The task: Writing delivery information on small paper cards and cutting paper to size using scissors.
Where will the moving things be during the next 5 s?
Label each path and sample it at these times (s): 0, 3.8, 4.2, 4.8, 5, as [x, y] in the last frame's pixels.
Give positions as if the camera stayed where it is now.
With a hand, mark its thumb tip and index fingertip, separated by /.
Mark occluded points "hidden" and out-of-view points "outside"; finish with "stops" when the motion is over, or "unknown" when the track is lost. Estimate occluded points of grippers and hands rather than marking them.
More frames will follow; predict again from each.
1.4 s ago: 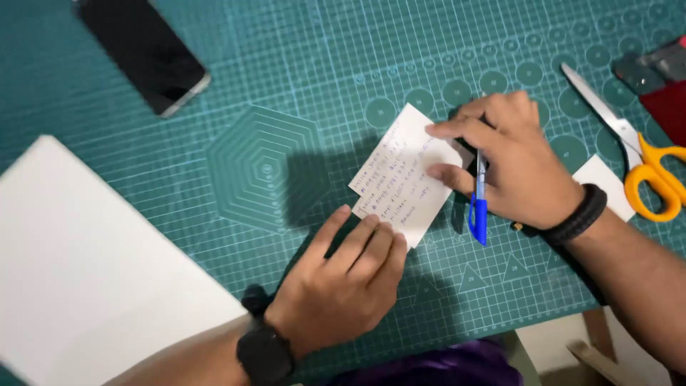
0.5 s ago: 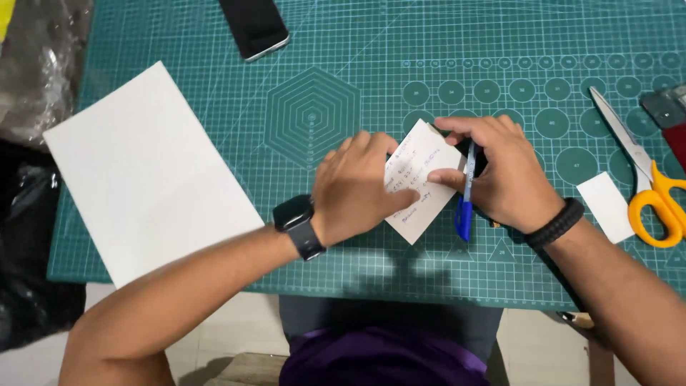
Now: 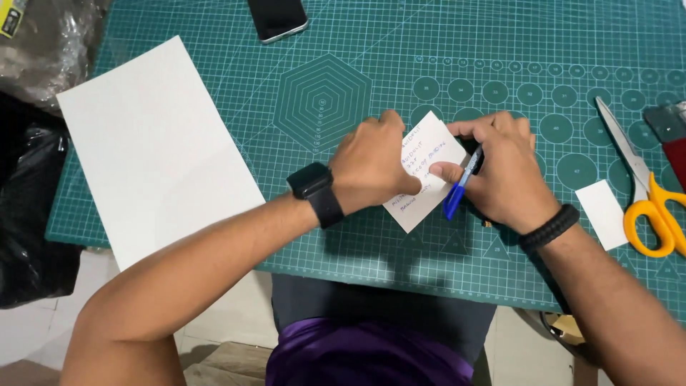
handwritten paper cards: [422, 172] outside outside hidden hidden
blue ballpoint pen: [464, 180] [448, 152] stops
orange-handled scissors: [643, 180] hidden [510, 69] [447, 294] [426, 296]
large white paper sheet: [159, 155] [182, 202] [207, 201] [202, 213] [194, 214]
left hand: [417, 191]/[397, 141] [234, 271]/[261, 282] [257, 277]/[275, 298] [246, 282]/[263, 279] [241, 283]/[261, 291]

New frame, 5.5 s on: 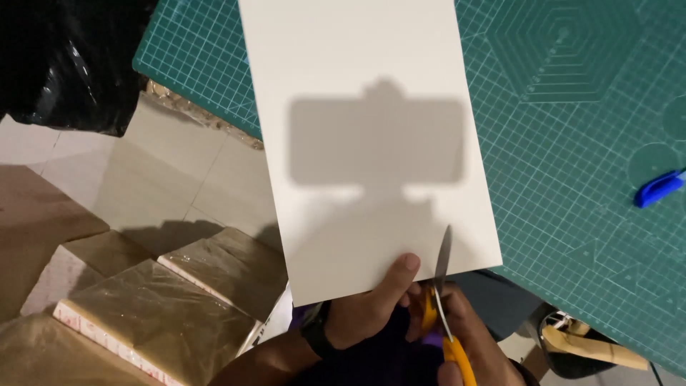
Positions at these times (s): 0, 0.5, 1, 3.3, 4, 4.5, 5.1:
orange-handled scissors: [439, 306] [431, 292] [443, 300] [580, 285] outside outside outside
large white paper sheet: [370, 129] [362, 123] [373, 142] [523, 128] [503, 199] [445, 145] [337, 44]
left hand: [413, 259]/[411, 294] [408, 250]/[405, 292] [419, 286]/[412, 321] [42, 296]/[127, 217] [365, 267]/[396, 269] unknown
right hand: [452, 356]/[413, 293] [423, 337]/[416, 299] [443, 355]/[449, 285] [557, 328]/[575, 255] outside outside outside

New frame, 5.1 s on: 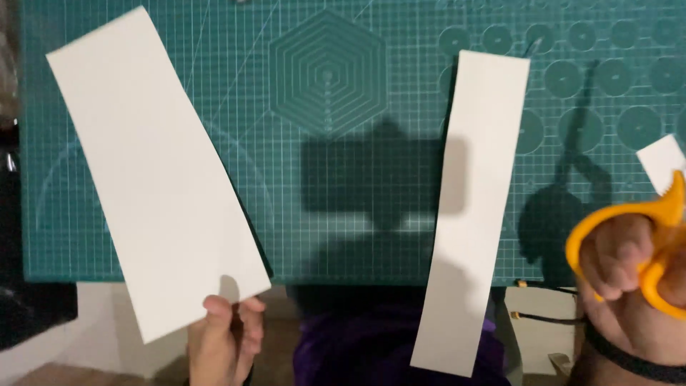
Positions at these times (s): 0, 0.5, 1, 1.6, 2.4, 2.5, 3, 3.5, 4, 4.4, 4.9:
orange-handled scissors: [654, 220] [628, 268] [420, 383] outside [574, 292] [587, 296] [555, 299] [544, 292] [553, 278] [559, 262] outside
white paper strip: [472, 209] [456, 200] [397, 212] [422, 242] [446, 133] [453, 126] [446, 117] [480, 166] [511, 196] [429, 215] [504, 204]
left hand: [225, 299]/[262, 312] [385, 331]/[383, 315] [249, 314]/[246, 269] [271, 331]/[283, 286] [434, 237]/[389, 153] [433, 213]/[406, 130] [396, 190]/[392, 144] [416, 262]/[435, 222] [421, 275]/[440, 253] [429, 261]/[434, 253] [520, 227]/[521, 217]
right hand: [661, 252]/[636, 222] [664, 311]/[635, 300] outside/[445, 324] outside/[446, 288] [612, 316]/[587, 256] [634, 333]/[599, 263] [582, 339]/[545, 270] [556, 337]/[522, 260] [562, 343]/[548, 258] [518, 323]/[544, 263] [668, 143]/[672, 99]

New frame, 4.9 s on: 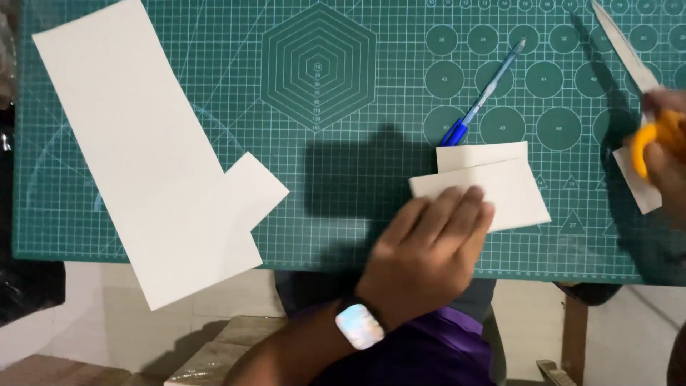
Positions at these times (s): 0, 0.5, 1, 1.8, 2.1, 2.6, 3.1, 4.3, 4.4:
blue ballpoint pen: [482, 96] [482, 96] [542, 22] [558, 28] [536, 45] [544, 49] hidden hidden hidden
orange-handled scissors: [654, 102] outside stops
black smartphone: hidden hidden hidden hidden outside outside [620, 5] [566, 33] [566, 34]
white paper strip: [480, 198] [494, 193] stops
small blank paper card: [242, 197] [242, 197] [258, 191] [518, 186] stops
left hand: [489, 217]/[490, 208] [321, 203]/[260, 135] [273, 197]/[236, 143] outside outside outside outside outside outside
right hand: [639, 145]/[643, 103] [544, 106]/[550, 72] [558, 39]/[563, 24] [569, 56]/[561, 16] [548, 60]/[542, 32] [543, 58]/[556, 10] [573, 118]/[561, 24] [568, 122]/[538, 28] [530, 143]/[517, 46]

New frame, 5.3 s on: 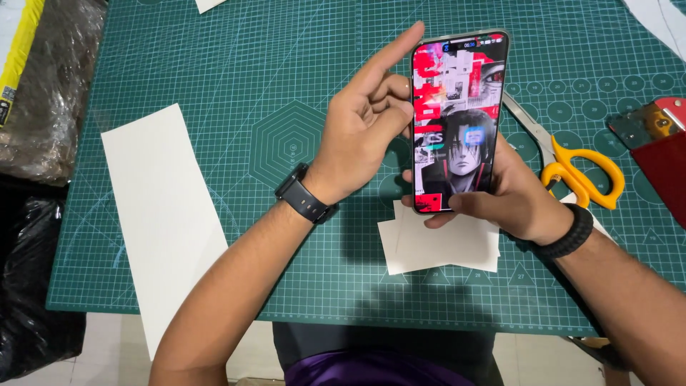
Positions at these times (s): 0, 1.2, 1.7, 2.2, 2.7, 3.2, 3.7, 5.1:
black smartphone: [458, 122] [485, 136] [470, 131] stops
left hand: [406, 105]/[413, 31] [426, 142]/[463, 68] [416, 119]/[430, 51] [416, 122]/[431, 51] [417, 122]/[430, 52] [412, 131]/[429, 51] [408, 137]/[426, 58] [410, 140]/[424, 56]
right hand: [443, 203]/[416, 150] [498, 139]/[432, 141] [507, 135]/[428, 138] [471, 160]/[429, 158] [468, 168]/[428, 154] [478, 155]/[427, 157] [475, 160]/[428, 159] [474, 169]/[428, 166]

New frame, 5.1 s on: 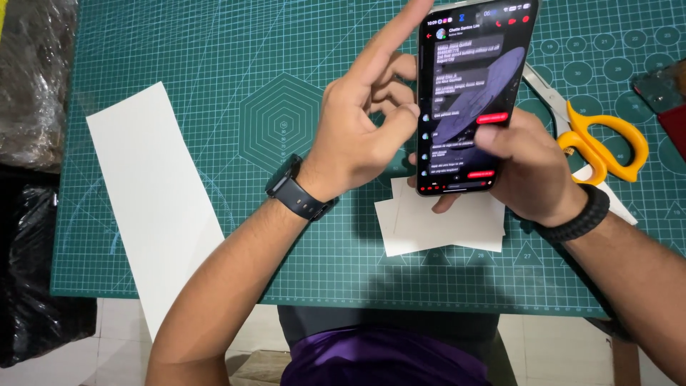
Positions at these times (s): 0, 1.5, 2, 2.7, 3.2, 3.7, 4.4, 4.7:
blue ballpoint pen: hidden [466, 91] [486, 82] [488, 118] [491, 150] [468, 136] [453, 162] [452, 165]
black smartphone: [469, 96] [315, 123] [315, 129] [310, 126] stops
white paper strip: [431, 226] [431, 226] [431, 226] [422, 211] [423, 185] [418, 177] hidden hidden
small blank paper card: [449, 217] [449, 217] [449, 217] [447, 198] [438, 167] [438, 162] [427, 158] [427, 158]
left hand: [404, 109]/[417, 8] [267, 80]/[276, 64] [261, 85]/[275, 88] [424, 269]/[420, 237] [449, 255]/[439, 203] [445, 213]/[440, 190] [436, 218]/[444, 206] [435, 216]/[442, 204]
right hand: [475, 140]/[426, 138] [512, 93]/[520, 70] [498, 90]/[506, 87] [562, 85]/[553, 89] [461, 159]/[477, 153] [408, 159]/[442, 160] [410, 180]/[434, 174] [413, 177]/[436, 176]

